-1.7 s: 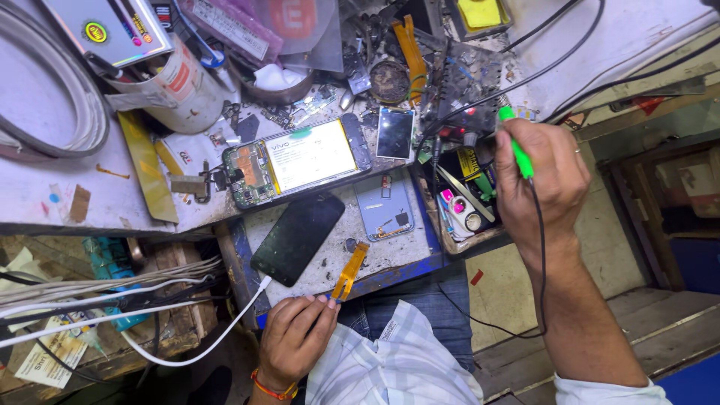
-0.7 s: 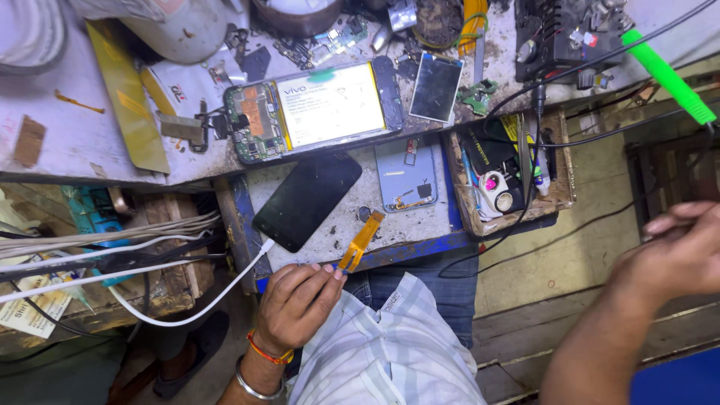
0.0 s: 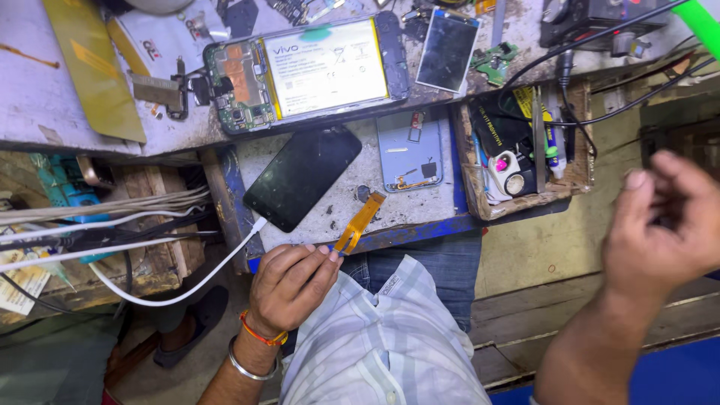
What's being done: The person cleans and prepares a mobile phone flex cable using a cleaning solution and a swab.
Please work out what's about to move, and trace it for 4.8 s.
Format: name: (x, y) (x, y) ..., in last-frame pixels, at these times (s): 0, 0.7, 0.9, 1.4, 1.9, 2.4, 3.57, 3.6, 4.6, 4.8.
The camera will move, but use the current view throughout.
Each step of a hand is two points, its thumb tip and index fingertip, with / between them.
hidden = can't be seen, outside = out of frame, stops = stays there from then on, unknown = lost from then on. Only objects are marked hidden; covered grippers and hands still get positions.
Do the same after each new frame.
orange flex cable: (359, 223) (353, 228) (355, 231) (374, 224) (383, 235) (403, 228) (344, 271) (346, 270) (359, 323) (352, 364)
white magnifying loupe: (507, 175) (507, 175) (507, 175) (507, 175) hidden hidden (556, 171) (561, 172) (405, 302) (436, 376)
left hand: (337, 258)/(335, 257) (329, 269)/(326, 265) (331, 269)/(329, 265) (337, 274)/(298, 227) (336, 262)/(348, 244) (352, 257)/(363, 236) (332, 249)/(326, 238) (334, 249)/(328, 235) (360, 293)/(362, 260) (359, 325)/(357, 300)
right hand: (634, 176)/(651, 163) (384, 215)/(392, 187) (380, 210)/(385, 194) (407, 207)/(412, 209) (401, 231)/(414, 194) (405, 228)/(417, 208) (516, 185)/(526, 171) (521, 187)/(527, 174) (400, 303)/(429, 268) (463, 342)/(449, 309)

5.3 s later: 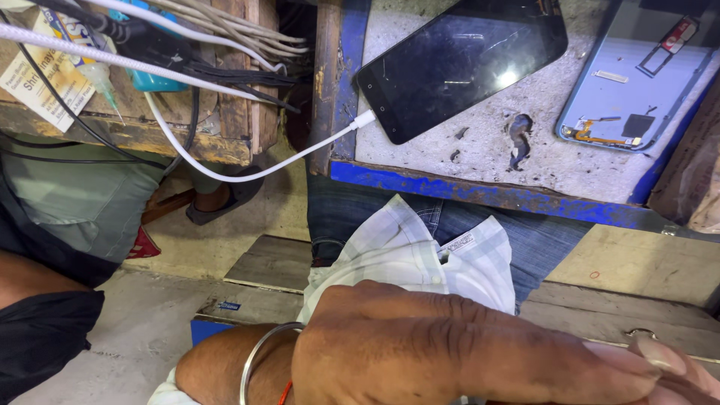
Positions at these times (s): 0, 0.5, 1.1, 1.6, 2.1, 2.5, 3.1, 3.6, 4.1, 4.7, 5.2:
orange flex cable: hidden hidden hidden (453, 280) (469, 214) (458, 217) (455, 217) (451, 219) (448, 221) (443, 210) (407, 173)
white magnifying loupe: hidden hidden hidden (482, 315) outside outside outside hidden hidden outside outside
left hand: (594, 383)/(624, 354) (600, 379)/(632, 348) (519, 379)/(571, 339) (453, 249)/(468, 219) (487, 171)/(503, 146) (485, 181)/(503, 161) (481, 185)/(497, 165) (480, 189)/(500, 170) (478, 193)/(498, 179) (469, 181)/(489, 162) (427, 139)/(444, 118)
right hand: (623, 382)/(647, 339) (529, 345)/(560, 301) (465, 312)/(497, 270) (481, 331)/(535, 291) outside outside outside outside outside outside outside

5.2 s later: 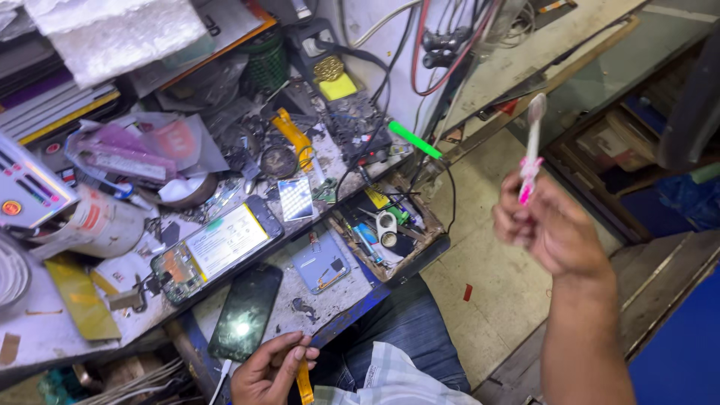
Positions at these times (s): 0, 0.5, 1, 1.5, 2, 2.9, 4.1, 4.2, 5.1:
orange flex cable: (304, 380) (299, 378) (306, 375) (312, 373) (309, 373) (335, 404) outside outside outside
pink and white toothbrush: (531, 152) hidden hidden hidden hidden (388, 324) (389, 321) (388, 333) (371, 337)
left hand: (298, 353)/(298, 335) (293, 351)/(293, 337) (311, 359)/(310, 348) (307, 348)/(307, 335) (301, 340)/(302, 323) (324, 368)/(312, 336) (330, 383)/(316, 342) (329, 382)/(314, 340) (338, 390)/(321, 356)
right hand: (533, 205)/(507, 196) (586, 12)/outside outside outside unknown

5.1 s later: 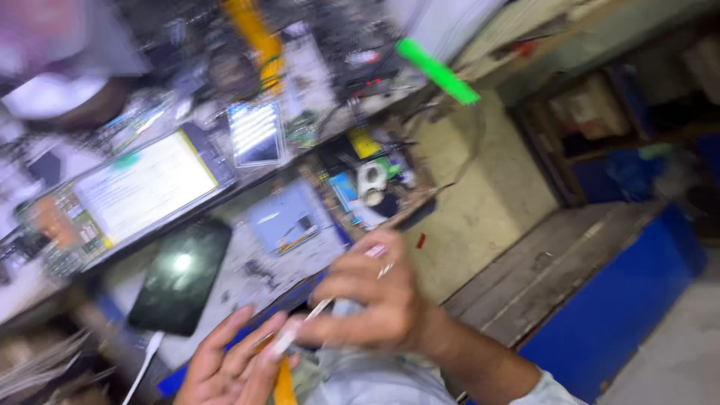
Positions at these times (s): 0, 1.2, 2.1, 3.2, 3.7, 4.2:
orange flex cable: (285, 385) hidden (268, 391) (300, 382) (305, 385) (306, 387)
pink and white toothbrush: (324, 304) (326, 298) (334, 296) (314, 312) (321, 308) (314, 318)
left hand: (274, 353)/(253, 314) (231, 341)/(237, 325) (262, 350)/(250, 316) (283, 352)/(286, 319) (289, 354)/(292, 320) (290, 357)/(290, 320)
right hand: (312, 323)/(291, 325) (309, 338)/(284, 344) (317, 302)/(319, 292) (308, 330)/(286, 329) (311, 324)/(293, 326) (305, 332)/(292, 337)

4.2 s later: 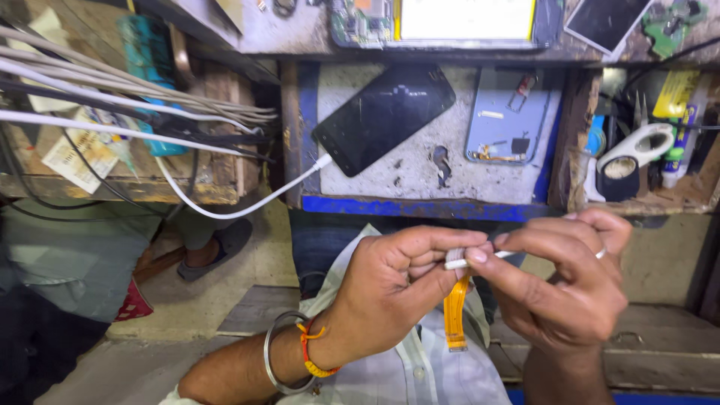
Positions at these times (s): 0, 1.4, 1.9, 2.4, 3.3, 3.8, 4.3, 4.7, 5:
orange flex cable: (456, 306) (445, 305) (450, 301) (451, 295) (433, 294) (439, 292) (415, 255) (414, 285) (407, 276)
white magnifying loupe: (636, 153) (636, 153) (636, 153) (636, 153) (636, 153) (636, 153) outside (597, 253) (510, 214)
pink and white toothbrush: (502, 254) (555, 240) (571, 244) (556, 245) (588, 188) (607, 154) stops
left hand: (458, 270)/(478, 238) (449, 271)/(471, 244) (454, 268)/(471, 223) (454, 262)/(471, 228) (441, 265)/(455, 239) (432, 260)/(436, 247) stops
right hand: (484, 260)/(485, 257) (519, 253)/(530, 257) (559, 247)/(573, 242) (555, 247)/(566, 237) outside (670, 166)/(716, 146) (718, 216)/(708, 222) (644, 252)/(619, 227) (482, 235)/(530, 191)

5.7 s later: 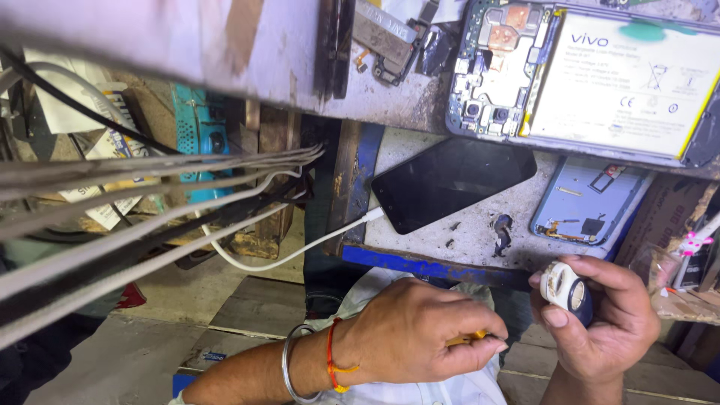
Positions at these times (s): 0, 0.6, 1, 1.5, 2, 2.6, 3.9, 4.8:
orange flex cable: (469, 336) (455, 330) (455, 330) (456, 317) (457, 305) hidden outside outside
white magnifying loupe: (565, 290) (552, 294) (553, 293) (554, 300) (576, 290) outside hidden hidden
left hand: (495, 353)/(491, 338) (471, 343)/(457, 335) (473, 345)/(458, 335) (496, 329)/(496, 314) (498, 311)/(506, 299) outside/(544, 402) outside outside
right hand: (555, 306)/(579, 265) (540, 304)/(566, 269) (540, 304)/(567, 269) (542, 313)/(571, 274) (552, 306)/(602, 279) outside/(633, 404) outside outside

